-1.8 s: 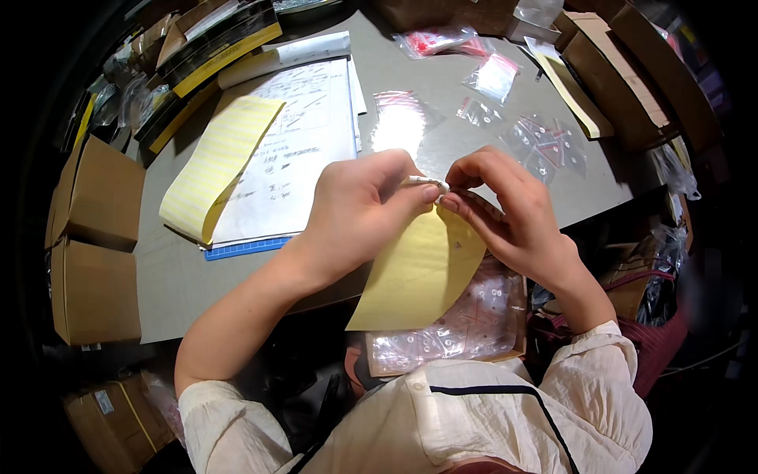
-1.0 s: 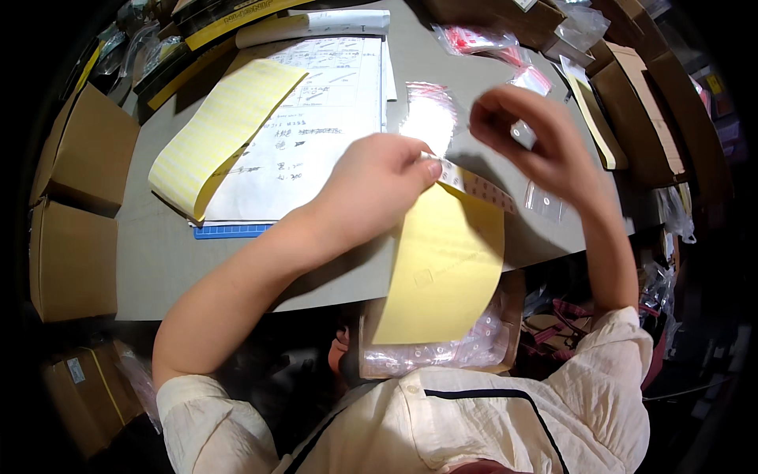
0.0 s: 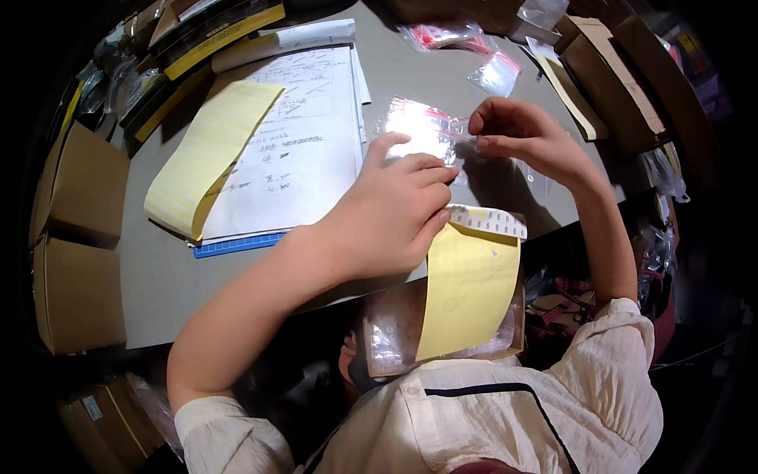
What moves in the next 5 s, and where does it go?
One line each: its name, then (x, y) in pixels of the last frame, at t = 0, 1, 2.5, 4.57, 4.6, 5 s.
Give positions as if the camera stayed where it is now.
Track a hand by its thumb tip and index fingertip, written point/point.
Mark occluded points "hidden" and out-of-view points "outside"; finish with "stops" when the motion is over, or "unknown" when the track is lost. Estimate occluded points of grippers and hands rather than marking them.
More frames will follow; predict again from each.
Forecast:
yellow-backed sheet of number stickers: (471, 282) (460, 290) (455, 271) (472, 276) (470, 275) (470, 282)
small clear zip bag: (462, 140) (483, 168) hidden hidden hidden hidden
left hand: (439, 214)/(430, 209) (450, 222)/(439, 223) (445, 196)/(438, 197) (430, 210)/(427, 191) (430, 211)/(428, 191) (431, 215)/(434, 195)
right hand: (477, 142)/(475, 134) (485, 231)/(482, 216) (490, 124)/(496, 108) (495, 132)/(509, 123) (504, 142)/(513, 130) (542, 172)/(537, 150)

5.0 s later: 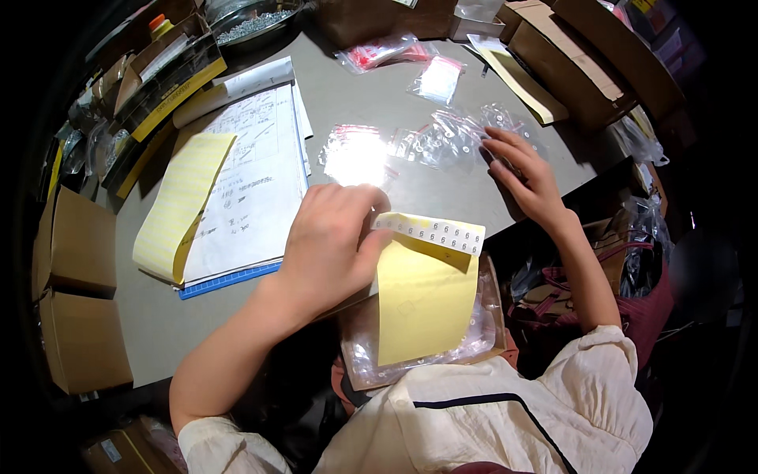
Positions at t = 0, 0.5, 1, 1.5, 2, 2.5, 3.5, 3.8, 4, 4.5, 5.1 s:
yellow-backed sheet of number stickers: (428, 290) (432, 277) (402, 302) (386, 313) (374, 295) (388, 303) (383, 294) (383, 292) (384, 289) (372, 298) (362, 290)
small clear zip bag: hidden hidden hidden hidden hidden (359, 194) (413, 145) (404, 162) (404, 162) (404, 162) hidden
left hand: (380, 233)/(378, 214) (378, 230)/(372, 198) (381, 249)/(375, 245) (363, 220)/(356, 221) (361, 204)/(360, 229) (376, 252)/(374, 254) (371, 242)/(374, 235) (369, 241)/(371, 233) (367, 243)/(368, 232) (362, 239)/(360, 239) (357, 232)/(354, 235)
right hand: (493, 167)/(484, 146) (450, 224)/(458, 193) (422, 237)/(421, 226) (391, 222)/(386, 206) (399, 234)/(386, 215) (380, 180)/(388, 171) (429, 143)/(432, 111) (440, 193)/(439, 167) (424, 241)/(423, 218) (405, 251)/(387, 228) (401, 138)/(407, 132)

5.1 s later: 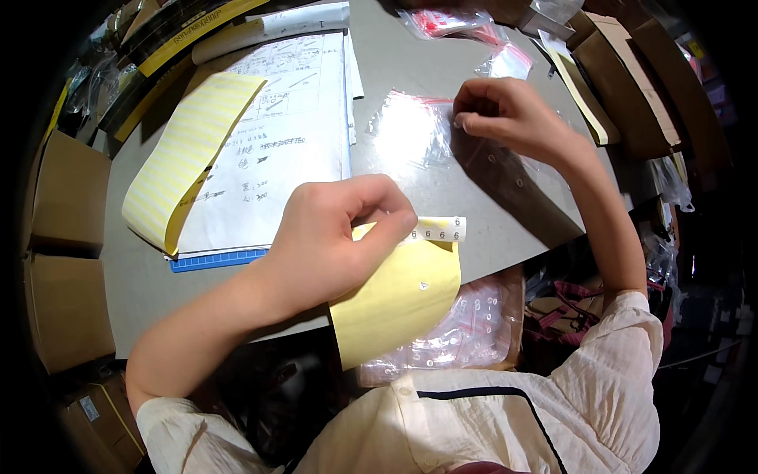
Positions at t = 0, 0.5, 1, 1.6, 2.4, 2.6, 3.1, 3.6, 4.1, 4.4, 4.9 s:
yellow-backed sheet of number stickers: (397, 290) (399, 290) (400, 292) (402, 293) (404, 282) (404, 281) (402, 282) (438, 284) (424, 293) (424, 291) (408, 299)
small clear zip bag: (448, 128) (497, 126) (485, 120) hidden hidden hidden hidden hidden hidden hidden hidden
left hand: (403, 223)/(396, 224) (401, 222)/(393, 223) (398, 226)/(392, 225) (403, 225)/(399, 223) (397, 208)/(389, 208) (398, 210)/(391, 208) (411, 221)/(406, 212) (420, 224)/(440, 225) (425, 247)/(424, 244) (418, 247)/(413, 238) (403, 237)/(395, 231)
right hand: (461, 121)/(467, 115) (508, 125)/(526, 122) (478, 215)/(469, 174) (500, 115)/(506, 98) (471, 149)/(472, 140) (452, 120)/(461, 121) (461, 233)/(443, 193) (491, 226)/(467, 199) (493, 246)/(463, 221) (463, 237)/(456, 217) (444, 240)/(438, 214)

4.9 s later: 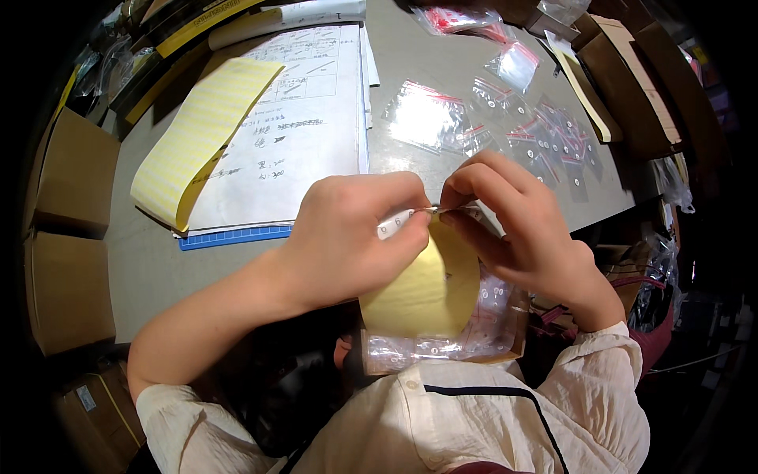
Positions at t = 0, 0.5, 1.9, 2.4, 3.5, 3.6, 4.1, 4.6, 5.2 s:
yellow-backed sheet of number stickers: (420, 280) (391, 279) (423, 258) (423, 263) (424, 256) (423, 256) (425, 259) (429, 262) (407, 264)
small clear zip bag: hidden hidden hidden hidden (447, 118) (436, 116) (471, 109) (475, 107) hidden
left hand: (416, 219)/(409, 214) (414, 193)/(406, 201) (422, 192)/(410, 188) (417, 194)/(406, 194) (422, 189)/(407, 185) (424, 190)/(409, 186) (426, 193)/(410, 186) (422, 187)/(411, 189) (419, 173)/(409, 185)
right hand: (457, 223)/(452, 196) (467, 237)/(455, 221) (472, 162)/(478, 145) (485, 207)/(476, 188) (456, 110)/(458, 100) (449, 113)/(451, 99) (471, 118)/(485, 113) (476, 191)/(481, 176) (475, 231)/(456, 205)

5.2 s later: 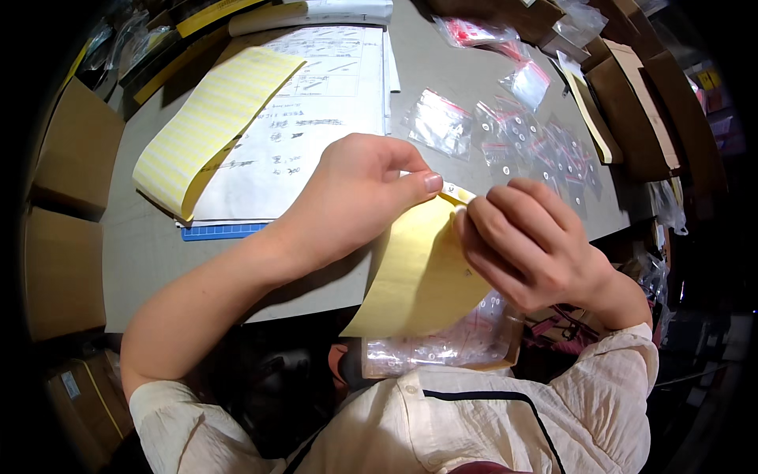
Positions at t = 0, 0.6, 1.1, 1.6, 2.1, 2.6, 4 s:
yellow-backed sheet of number stickers: (418, 270) (446, 262) (445, 259) (438, 269) (444, 266) (458, 254) (450, 272)
right hand: (485, 242)/(472, 216) (482, 132)/(501, 128) (472, 116)/(473, 104) (463, 193)/(468, 174) (474, 233)/(464, 207) (472, 128)/(493, 127) (471, 205)/(468, 188)

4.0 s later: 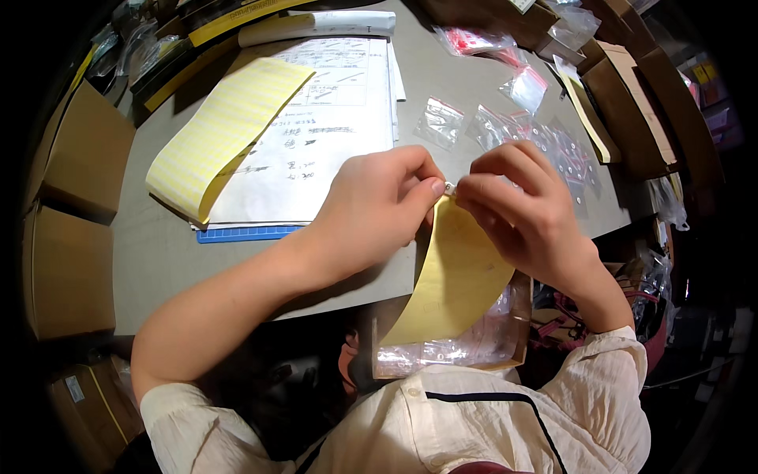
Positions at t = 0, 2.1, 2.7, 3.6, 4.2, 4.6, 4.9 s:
yellow-backed sheet of number stickers: (458, 270) (454, 260) (386, 199) (332, 137) (350, 130) (346, 135) (346, 135)
left hand: (438, 184)/(431, 195) (443, 169)/(439, 186) (356, 240)/(360, 179) (430, 262)/(425, 219) (436, 278)/(442, 238) (437, 275)/(431, 228) (439, 286)/(434, 236)
right hand: (477, 206)/(473, 189) (500, 216)/(506, 180) (494, 174)/(479, 129) (388, 232)/(380, 162) (395, 241)/(383, 188) (394, 240)/(386, 201) (395, 235)/(384, 174)

